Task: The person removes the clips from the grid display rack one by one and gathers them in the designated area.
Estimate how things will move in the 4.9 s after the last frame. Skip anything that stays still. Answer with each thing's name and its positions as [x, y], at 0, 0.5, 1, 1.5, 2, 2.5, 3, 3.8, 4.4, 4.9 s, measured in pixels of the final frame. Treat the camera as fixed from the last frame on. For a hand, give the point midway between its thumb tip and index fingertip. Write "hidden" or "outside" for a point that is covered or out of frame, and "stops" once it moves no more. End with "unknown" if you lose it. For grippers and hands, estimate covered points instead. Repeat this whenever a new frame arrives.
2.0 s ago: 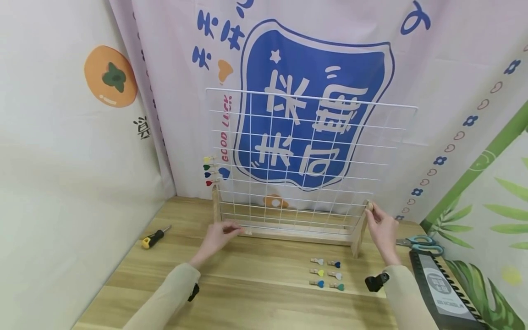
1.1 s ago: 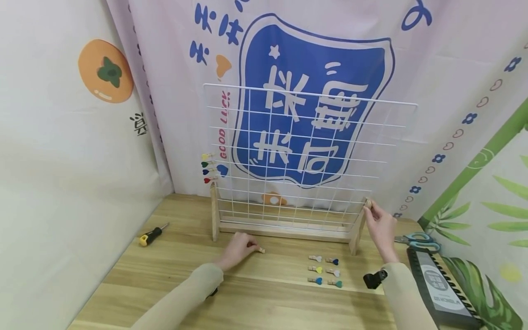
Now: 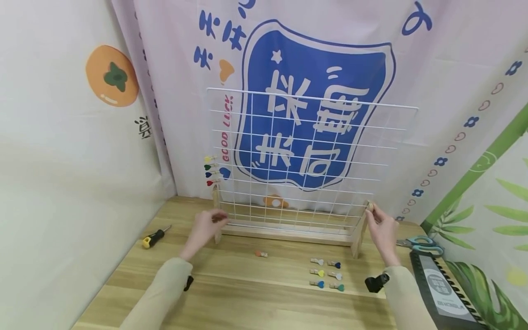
yellow heart wooden clip: [210, 159] [210, 159] [211, 160] [210, 159] [211, 170] [234, 217] [241, 244] [244, 251] stops
left hand: [222, 218] [196, 180] [201, 158] [198, 157] [199, 171] [223, 216] [231, 242] [233, 250] [222, 218] [195, 178]

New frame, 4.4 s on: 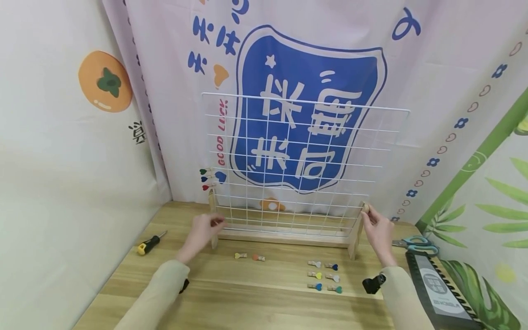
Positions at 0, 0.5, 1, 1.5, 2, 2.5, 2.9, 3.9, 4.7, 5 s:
dark green heart wooden clip: [206, 171] [206, 171] [206, 171] [207, 172] [201, 169] [216, 192] [246, 243] [258, 269] stops
left hand: [219, 222] [190, 182] [195, 169] [195, 171] [190, 169] [206, 193] [235, 242] [248, 266] [206, 203] [193, 182]

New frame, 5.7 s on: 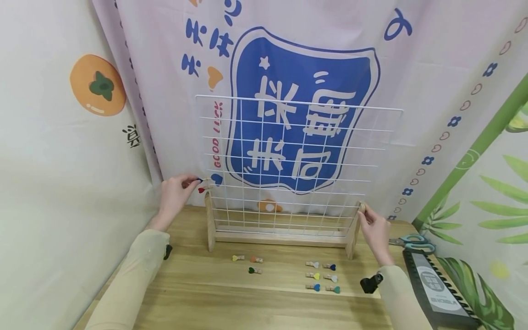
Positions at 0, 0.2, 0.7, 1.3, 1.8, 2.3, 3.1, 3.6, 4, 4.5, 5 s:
navy heart wooden clip: [203, 181] [203, 181] [195, 184] [223, 237] [236, 264] [239, 268] stops
left hand: [191, 180] [191, 180] [183, 185] [213, 236] [226, 263] [227, 268] [203, 226] [191, 191] [195, 189] [192, 188] [190, 195]

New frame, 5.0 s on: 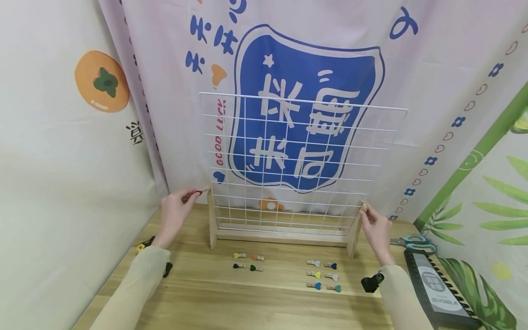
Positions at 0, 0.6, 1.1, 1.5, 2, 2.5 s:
red heart wooden clip: [203, 192] [238, 240] [244, 272] [245, 277] stops
left hand: [192, 193] [227, 242] [234, 272] [233, 277] stops

